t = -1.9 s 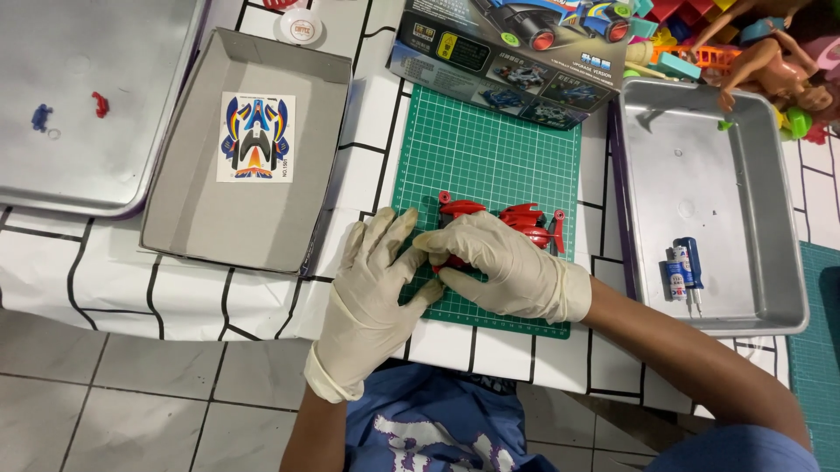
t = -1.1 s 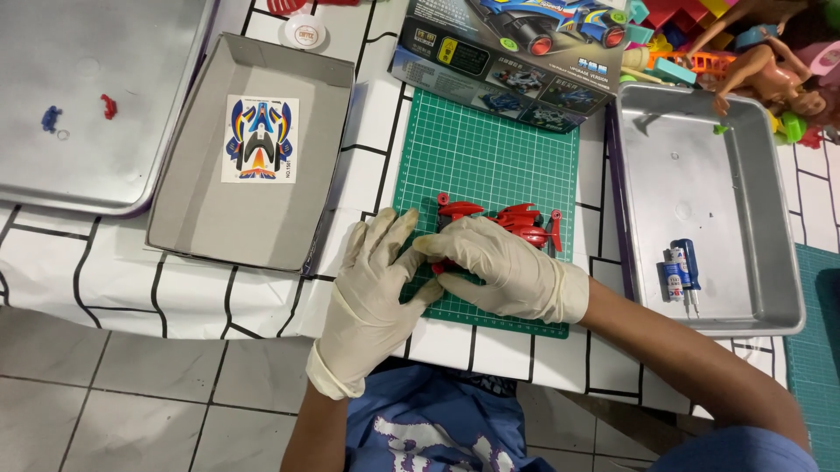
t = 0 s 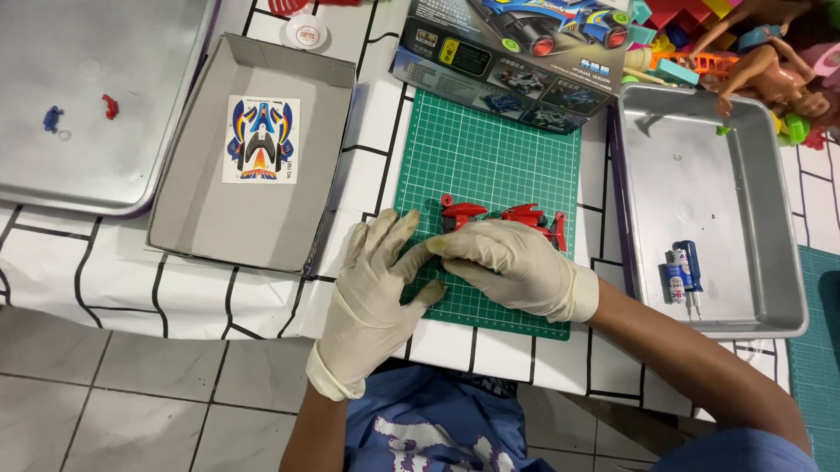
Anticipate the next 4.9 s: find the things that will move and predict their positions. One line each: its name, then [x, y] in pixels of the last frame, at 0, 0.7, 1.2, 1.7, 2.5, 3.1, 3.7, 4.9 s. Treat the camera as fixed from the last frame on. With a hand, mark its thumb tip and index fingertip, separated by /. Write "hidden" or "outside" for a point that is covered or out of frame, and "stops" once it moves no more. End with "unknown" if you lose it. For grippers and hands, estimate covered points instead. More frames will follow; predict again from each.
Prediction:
right hand: [445, 262]/[432, 242] [431, 256]/[403, 273] [446, 270]/[435, 249] [448, 276]/[431, 247] [451, 274]/[436, 249] [447, 280]/[436, 239] [447, 276]/[436, 238] [451, 263]/[449, 261]

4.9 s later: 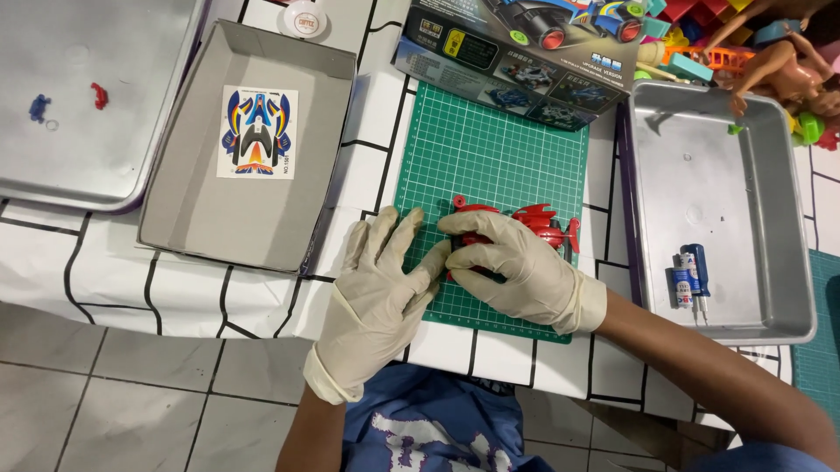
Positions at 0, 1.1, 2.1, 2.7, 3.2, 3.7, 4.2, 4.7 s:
red toy race car: [517, 239] [517, 242] [521, 243] [524, 239] [532, 242] [542, 242] stops
small red roller wheel: [450, 277] [463, 292] stops
left hand: [431, 280]/[446, 244] [434, 275]/[448, 238] [434, 278]/[451, 239] [433, 274]/[450, 235] [459, 271]/[437, 259] [465, 262]/[443, 252] [460, 260]/[434, 256] [462, 263]/[437, 256]
right hand: [453, 266]/[452, 264] [448, 268]/[455, 262] [455, 269]/[462, 269] [465, 270]/[462, 260] [465, 262]/[475, 279] [474, 261]/[479, 271] [478, 268]/[474, 274] [473, 262]/[477, 273]

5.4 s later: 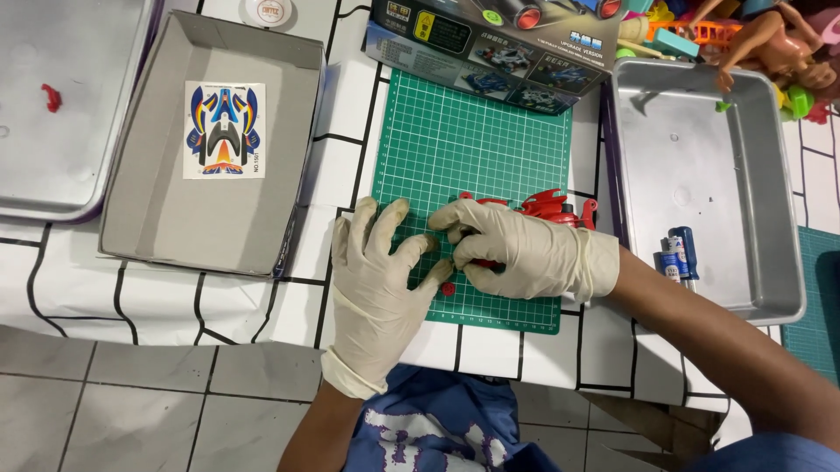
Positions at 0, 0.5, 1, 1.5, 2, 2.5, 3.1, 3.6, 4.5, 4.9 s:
right hand: [465, 263]/[466, 274] [463, 254]/[458, 265] [478, 254]/[480, 273] [473, 260]/[470, 274] [458, 273]/[467, 273] [459, 276]/[473, 269] [459, 281]/[468, 270] [443, 296]/[432, 280] [467, 263]/[465, 258] [470, 271]/[463, 261]

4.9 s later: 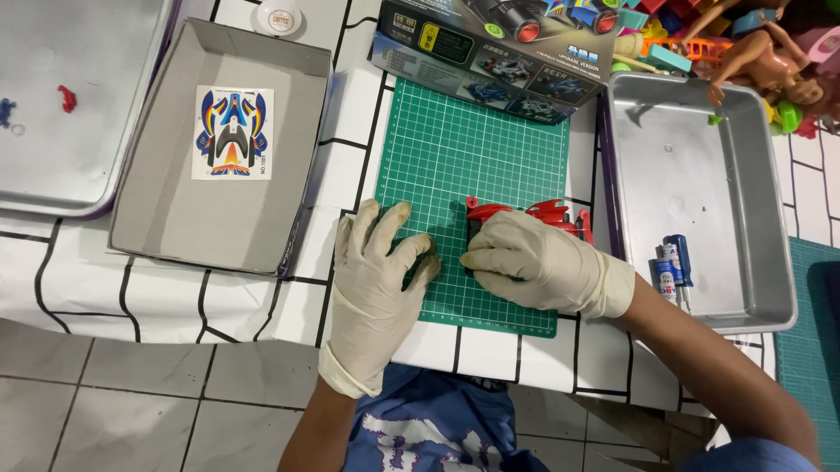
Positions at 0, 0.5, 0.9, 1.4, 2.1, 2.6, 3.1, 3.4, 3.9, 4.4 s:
left hand: [442, 258]/[430, 235] [444, 256]/[434, 232] [440, 254]/[434, 222] [467, 287]/[459, 265] [460, 290]/[456, 274] stops

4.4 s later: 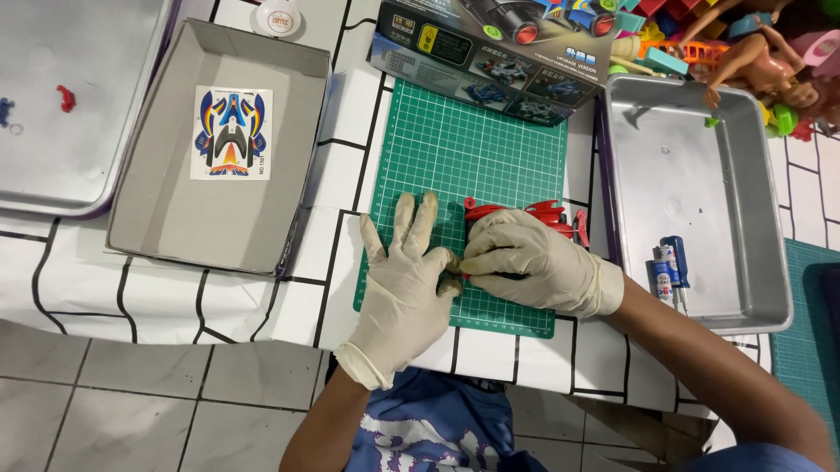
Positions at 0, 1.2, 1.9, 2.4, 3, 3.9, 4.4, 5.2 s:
red toy race car: [525, 235] [525, 235] [525, 235] [525, 235] [525, 235] [525, 235] [530, 236] [496, 237]
small red roller wheel: [466, 274] hidden hidden hidden [468, 277] [498, 285] hidden hidden
left hand: [453, 290]/[449, 272] [457, 287]/[448, 276] [461, 286]/[447, 273] [453, 293]/[447, 273] [452, 290]/[447, 274] [482, 255]/[480, 215] [556, 286]/[540, 200] [501, 291]/[514, 203]
right hand: [468, 276]/[463, 272] [470, 269]/[468, 266] [466, 276]/[458, 270] [465, 279]/[461, 272] [473, 284]/[464, 268] [710, 223]/[707, 216] [709, 211]/[708, 198] [566, 226]/[562, 215]

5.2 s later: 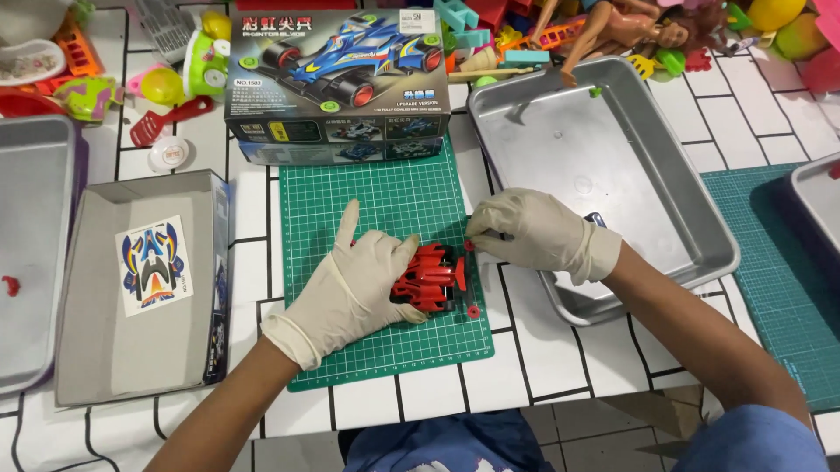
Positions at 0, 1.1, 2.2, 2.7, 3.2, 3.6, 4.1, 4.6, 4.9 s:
left hand: [426, 327]/[414, 242] [432, 314]/[409, 234] stops

